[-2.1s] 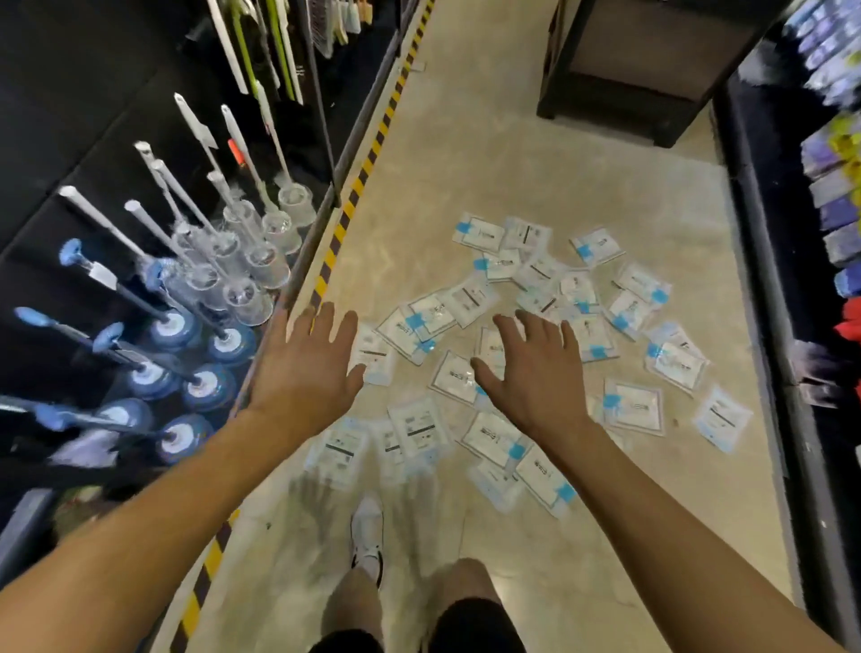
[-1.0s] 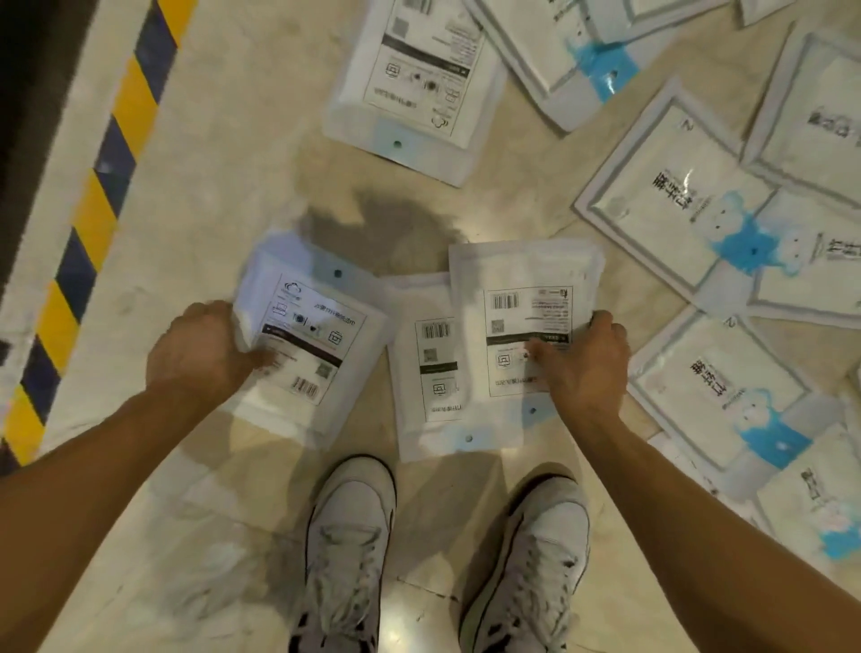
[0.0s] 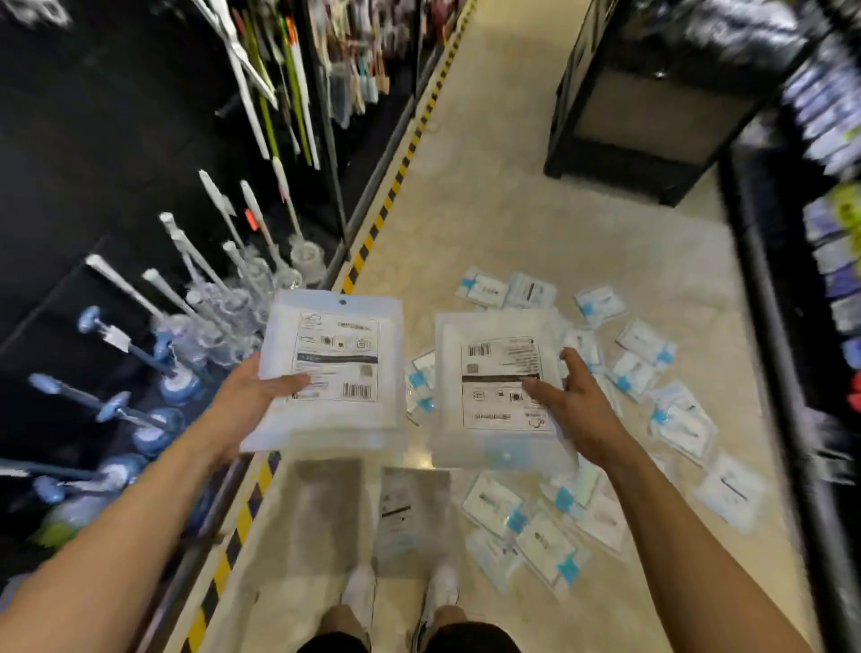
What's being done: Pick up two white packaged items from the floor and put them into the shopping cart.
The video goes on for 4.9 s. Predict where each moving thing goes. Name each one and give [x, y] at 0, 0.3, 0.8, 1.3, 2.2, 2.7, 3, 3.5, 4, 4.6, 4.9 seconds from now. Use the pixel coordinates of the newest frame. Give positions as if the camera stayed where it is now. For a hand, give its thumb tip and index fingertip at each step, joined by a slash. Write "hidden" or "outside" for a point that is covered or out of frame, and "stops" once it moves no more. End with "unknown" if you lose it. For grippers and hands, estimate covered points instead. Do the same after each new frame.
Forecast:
white packet with blue bear print: [332, 373] [418, 282] outside hidden hidden hidden outside outside outside outside hidden
white packet with blue bear print: [500, 388] [661, 348] outside hidden hidden hidden hidden outside hidden hidden hidden
left hand: [314, 382]/[310, 362] [389, 285]/[397, 250] outside/[849, 400] unknown
right hand: [532, 390]/[544, 370] [705, 361]/[719, 329] outside unknown

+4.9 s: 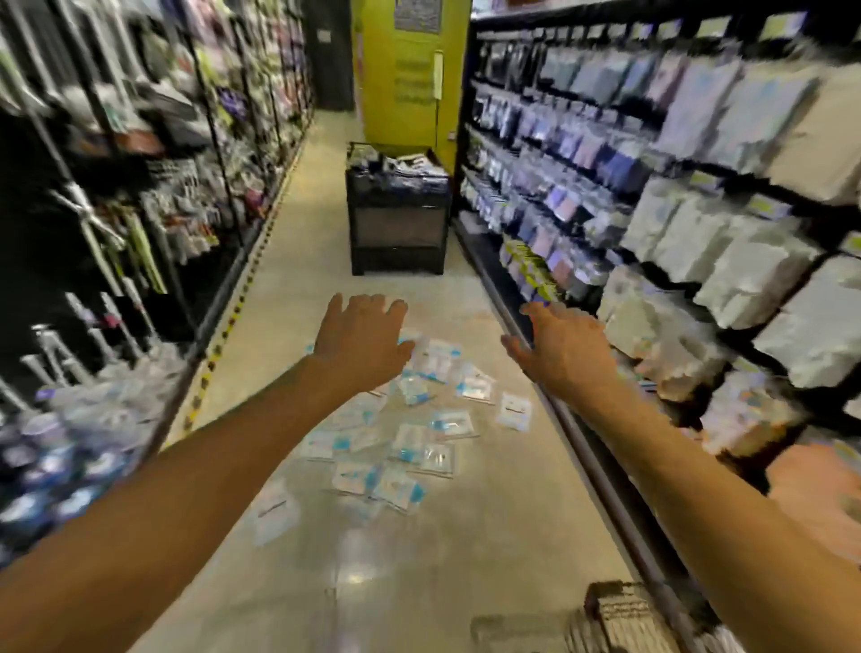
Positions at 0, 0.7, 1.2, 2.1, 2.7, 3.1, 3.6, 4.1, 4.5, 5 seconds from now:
white packet with blue bear print: [272, 510] [272, 510] [272, 510] [267, 513] [270, 472] [270, 379] [316, 261] [384, 224] [426, 271] [550, 463]
white packet with blue bear print: [355, 478] [355, 478] [355, 478] [344, 482] [328, 451] [340, 373] [397, 284] [455, 288] [500, 417] outside
left hand: [414, 337]/[402, 297] [225, 296]/[215, 272] [242, 352]/[235, 339] [264, 513]/[251, 518] [265, 468]/[261, 461] [264, 369]/[264, 361] [307, 251]/[313, 244] [378, 216]/[393, 216] [412, 255]/[459, 271] [539, 440]/[602, 448]
right hand: [502, 338]/[528, 314] [287, 284]/[303, 269] [296, 341]/[303, 330] [345, 478]/[350, 461] [330, 443]/[334, 437] [346, 361]/[349, 355] [400, 275]/[412, 269] [444, 273]/[464, 278] [470, 403]/[492, 411] outside

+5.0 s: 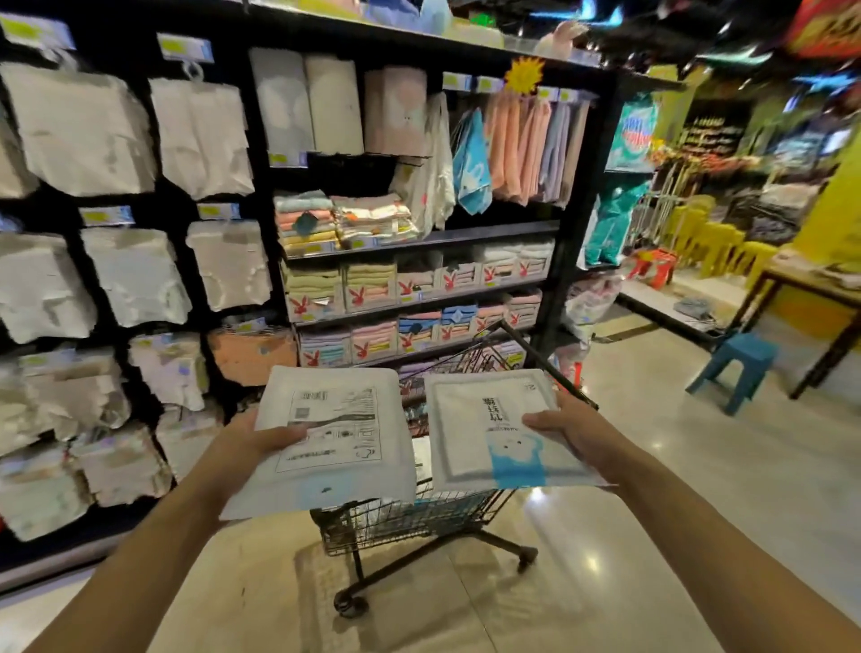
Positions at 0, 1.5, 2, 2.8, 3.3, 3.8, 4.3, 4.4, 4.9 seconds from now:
white packet with blue bear print: [327, 439] [402, 481] [402, 483] [426, 387] hidden hidden hidden hidden hidden
white packet with blue bear print: [500, 429] [465, 467] [462, 471] hidden hidden hidden hidden hidden hidden
left hand: [318, 436]/[311, 404] [399, 463]/[393, 455] [393, 471]/[379, 465] [306, 333]/[267, 320] outside unknown
right hand: [523, 421]/[518, 405] [469, 444]/[471, 436] [475, 456]/[481, 447] [325, 314]/[309, 298] [48, 644]/outside outside outside outside outside

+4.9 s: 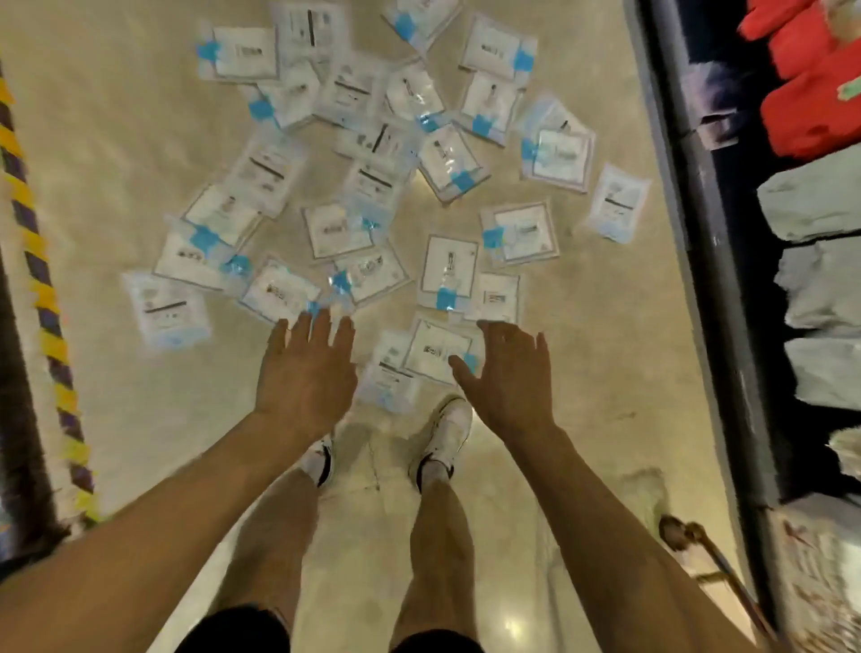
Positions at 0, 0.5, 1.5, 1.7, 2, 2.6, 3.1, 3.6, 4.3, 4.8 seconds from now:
white packet with blue bear print: [391, 372] [391, 372] [375, 327] [373, 269] [455, 54] hidden hidden hidden hidden outside
white packet with blue bear print: [441, 351] [441, 351] [483, 324] [535, 293] [771, 189] hidden hidden hidden outside outside
left hand: [342, 368]/[335, 325] [380, 379]/[362, 357] [373, 336]/[368, 311] [361, 285]/[357, 241] [403, 80]/outside unknown
right hand: [453, 358]/[482, 325] [440, 362]/[453, 339] [504, 319]/[502, 309] [571, 289]/[569, 269] outside unknown

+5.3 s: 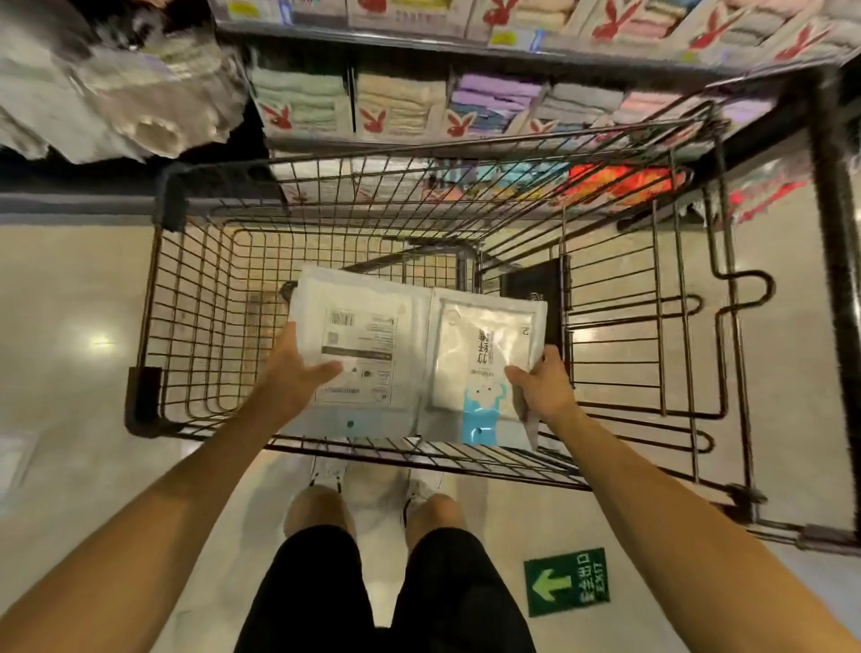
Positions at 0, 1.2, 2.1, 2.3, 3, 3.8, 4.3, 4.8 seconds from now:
white packet with blue bear print: [358, 354] outside hidden hidden hidden hidden hidden hidden

